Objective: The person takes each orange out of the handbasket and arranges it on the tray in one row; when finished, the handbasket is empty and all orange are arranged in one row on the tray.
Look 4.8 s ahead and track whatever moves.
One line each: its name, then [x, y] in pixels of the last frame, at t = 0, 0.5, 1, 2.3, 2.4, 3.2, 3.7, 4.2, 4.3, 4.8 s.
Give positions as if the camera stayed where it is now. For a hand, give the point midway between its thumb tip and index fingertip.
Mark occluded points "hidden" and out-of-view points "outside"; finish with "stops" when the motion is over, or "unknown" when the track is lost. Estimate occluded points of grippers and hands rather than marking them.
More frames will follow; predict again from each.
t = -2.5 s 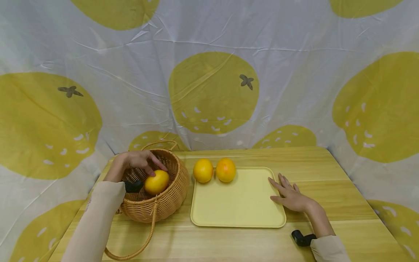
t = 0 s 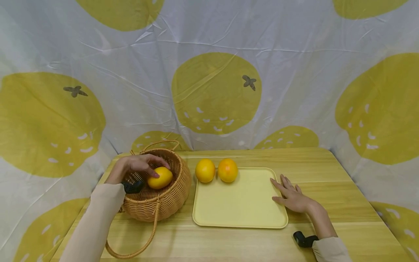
orange: [160, 178] [160, 178] [160, 178] [162, 174] [163, 172] [170, 158] [215, 165] [248, 177] [252, 178] [253, 177]
left hand: [159, 174] [160, 174] [161, 173] [163, 170] [164, 167] [170, 152] [212, 160] [247, 172] [251, 173] [252, 171]

